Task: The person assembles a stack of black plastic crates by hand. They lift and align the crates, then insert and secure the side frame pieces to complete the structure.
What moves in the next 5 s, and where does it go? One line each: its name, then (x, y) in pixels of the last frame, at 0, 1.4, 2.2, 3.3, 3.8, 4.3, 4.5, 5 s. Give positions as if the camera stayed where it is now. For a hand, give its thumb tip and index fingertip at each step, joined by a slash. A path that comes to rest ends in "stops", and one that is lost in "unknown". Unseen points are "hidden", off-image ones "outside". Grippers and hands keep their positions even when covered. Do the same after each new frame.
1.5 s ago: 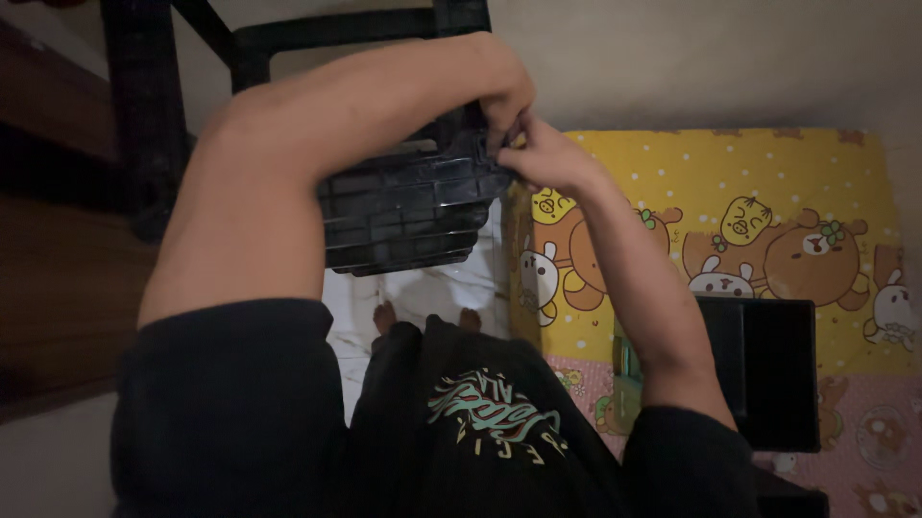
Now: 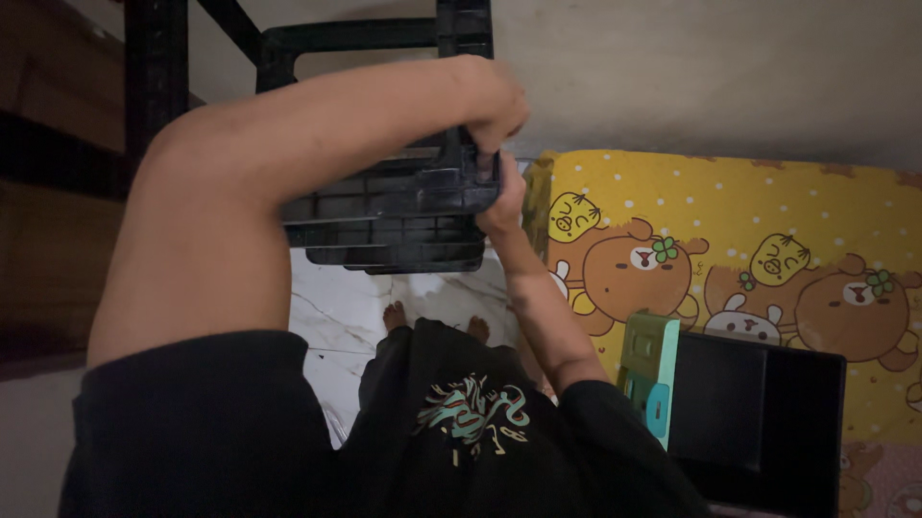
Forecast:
black plastic stacked rack: (396, 216) (379, 217) (371, 184) (374, 159) (408, 151) (413, 164) (403, 166) (419, 189)
black square frame with posts: (324, 115) (345, 111) (418, 82) (442, 49) (493, 58) (525, 104) (515, 133) (526, 182)
left hand: (478, 169)/(491, 139) (522, 147)/(551, 116) (274, 231)/(266, 223) (322, 162)/(324, 112) (266, 80)/(288, 98) outside outside outside
right hand: (476, 172)/(485, 150) (523, 163)/(528, 129) (436, 213)/(447, 195) (374, 161)/(382, 120) (394, 223)/(418, 213) (241, 218)/(250, 204) (316, 164)/(314, 160) (303, 212)/(323, 197)

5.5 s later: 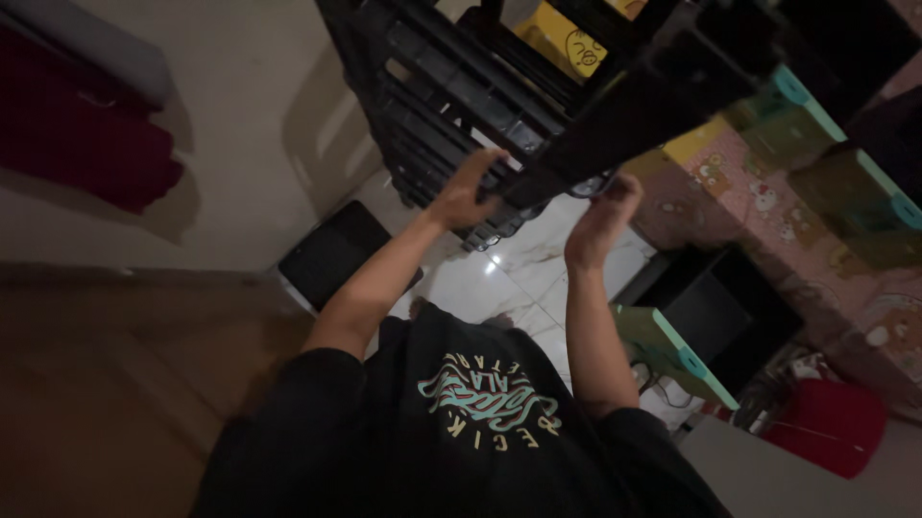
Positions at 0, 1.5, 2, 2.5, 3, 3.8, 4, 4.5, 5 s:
black plastic stacked rack: (483, 115) (494, 113) (478, 109) (448, 110) (435, 99) (442, 101) (451, 96) (475, 81) (455, 98)
black square frame with posts: (591, 58) (735, 1) outside outside outside outside outside outside outside
left hand: (499, 198)/(499, 158) (543, 189)/(540, 154) (535, 194)/(524, 155) (445, 131)/(421, 142) (450, 118)/(439, 139) (431, 125)/(397, 150) (427, 133)/(396, 147) (465, 147)/(424, 141) outside
right hand: (622, 202)/(617, 179) (654, 100)/(651, 99) (538, 194)/(531, 137) (476, 173)/(469, 166) (475, 158)/(468, 153) (576, 72)/(563, 34) (611, 74)/(601, 37) (702, 71)/(697, 39) (722, 102)/(723, 75)

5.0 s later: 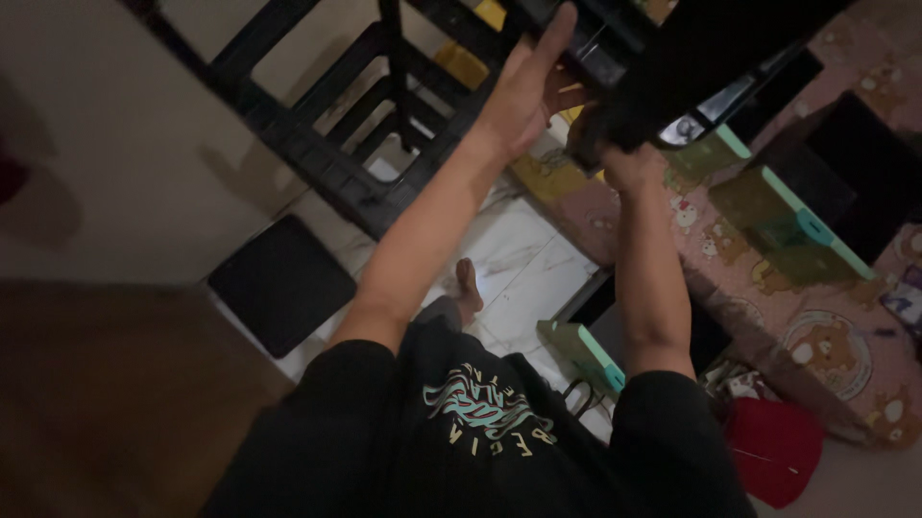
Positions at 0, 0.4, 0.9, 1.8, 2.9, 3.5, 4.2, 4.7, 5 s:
black square frame with posts: (691, 50) outside outside outside outside stops
left hand: (565, 25)/(599, 20) outside outside (687, 56)/(660, 42) (655, 100)/(647, 98) (541, 100)/(530, 105) (571, 129)/(565, 130) (570, 142)/(563, 150) (550, 111)/(536, 130)
right hand: (603, 140)/(605, 114) (684, 116)/(700, 79) (760, 44)/(755, 34) (665, 39)/(646, 45) (694, 43)/(691, 44) (512, 44)/outside (606, 48)/(594, 19) (596, 50)/(591, 26) (529, 31)/(500, 39)

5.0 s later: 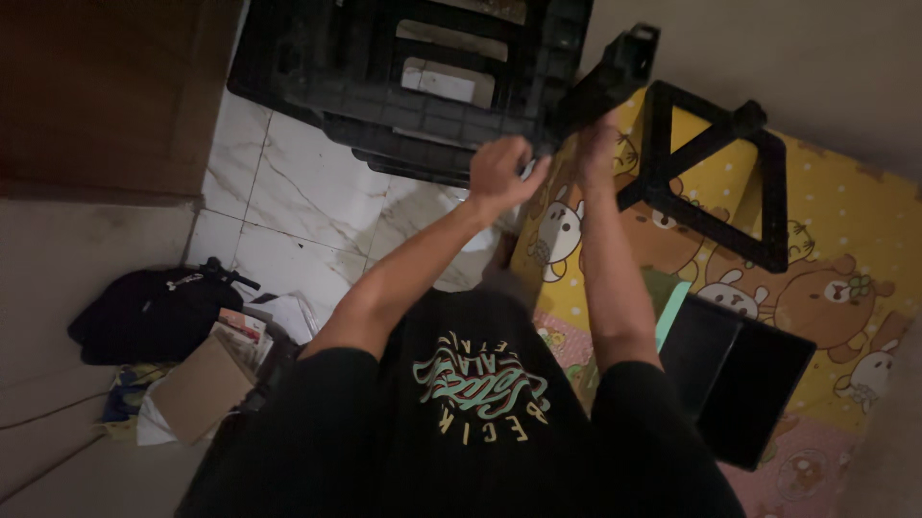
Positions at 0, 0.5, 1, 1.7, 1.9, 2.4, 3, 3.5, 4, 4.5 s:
black plastic stacked rack: (432, 72) (436, 53) (438, 59) (435, 33) (431, 26) (426, 25) outside (461, 18) (436, 5) outside
left hand: (547, 162)/(524, 159) (550, 148)/(549, 76) (549, 144)/(554, 79) (549, 141)/(556, 72) (547, 138)/(555, 70) (544, 115)/(532, 46) outside outside outside outside
right hand: (606, 97)/(587, 77) (570, 93)/(571, 74) (576, 83)/(578, 66) (576, 83)/(580, 64) (573, 85)/(580, 63) (563, 112)/(593, 112) outside outside outside outside

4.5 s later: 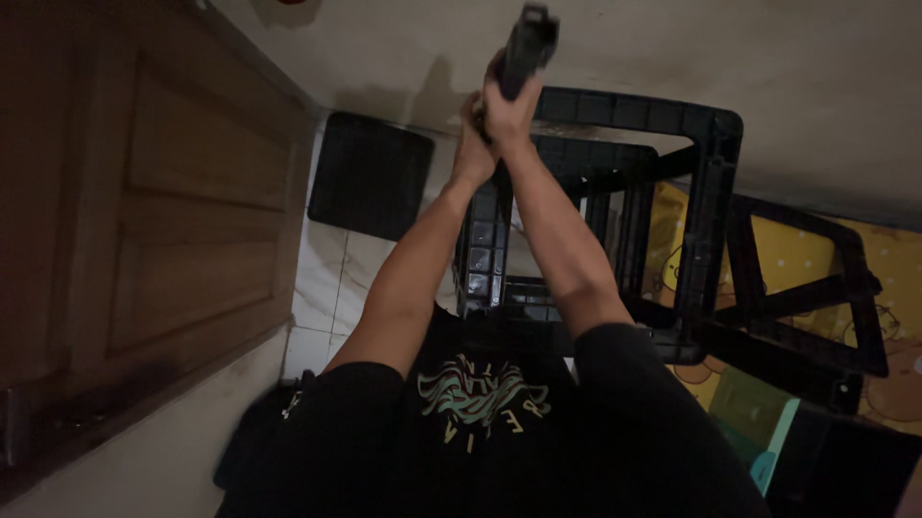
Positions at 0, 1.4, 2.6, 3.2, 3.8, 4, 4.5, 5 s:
black plastic stacked rack: (598, 223) (593, 236) (600, 265) stops
black plastic post: (521, 58) (579, 72) (726, 214) (819, 413) (697, 475) (705, 489) (727, 463) (732, 459)
left hand: (513, 127)/(485, 90) (521, 143)/(481, 103) (673, 263)/(682, 245) (735, 444)/(747, 368) (680, 488)/(666, 465) (676, 499)/(664, 490) (711, 499)/(698, 470) (660, 478)/(649, 475)
right hand: (490, 70)/(493, 79) (596, 37)/(579, 48) (692, 282)/(731, 266) (734, 472)/(766, 422) (671, 486)/(661, 473) (683, 486)/(675, 479) (724, 475)/(727, 456) (698, 475)/(700, 473)

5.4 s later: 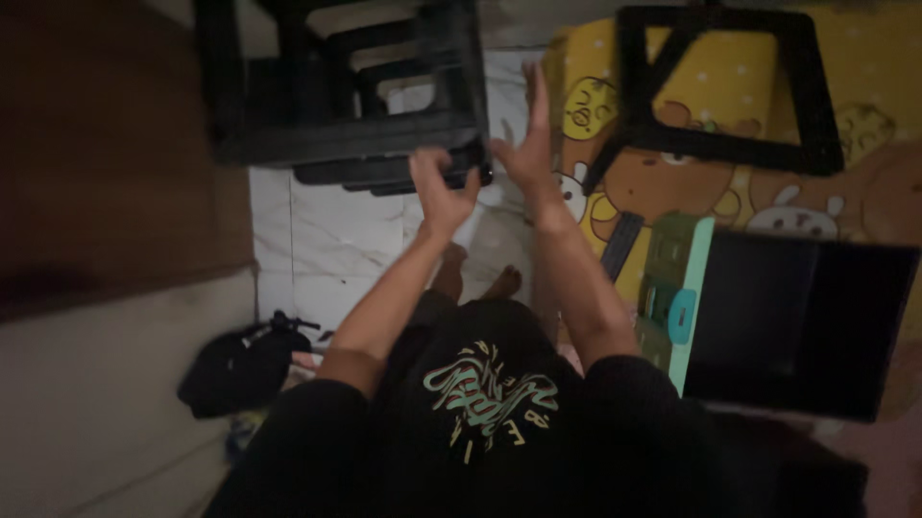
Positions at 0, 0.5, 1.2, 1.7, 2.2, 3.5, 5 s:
black plastic stacked rack: (353, 79) (320, 38) (294, 35) (282, 33) (280, 38) (272, 70) (281, 38)
left hand: (473, 169)/(449, 157) (482, 91)/(470, 17) (487, 92)/(473, 14) (482, 84)/(475, 2) (490, 73)/outside (472, 91)/(441, 36) outside/(434, 9)
right hand: (486, 138)/(537, 73) (479, 38)/(497, 24) (480, 26)/(482, 12) (477, 31)/(486, 8) (485, 34)/(487, 8) (481, 31)/outside (448, 23)/(458, 11)

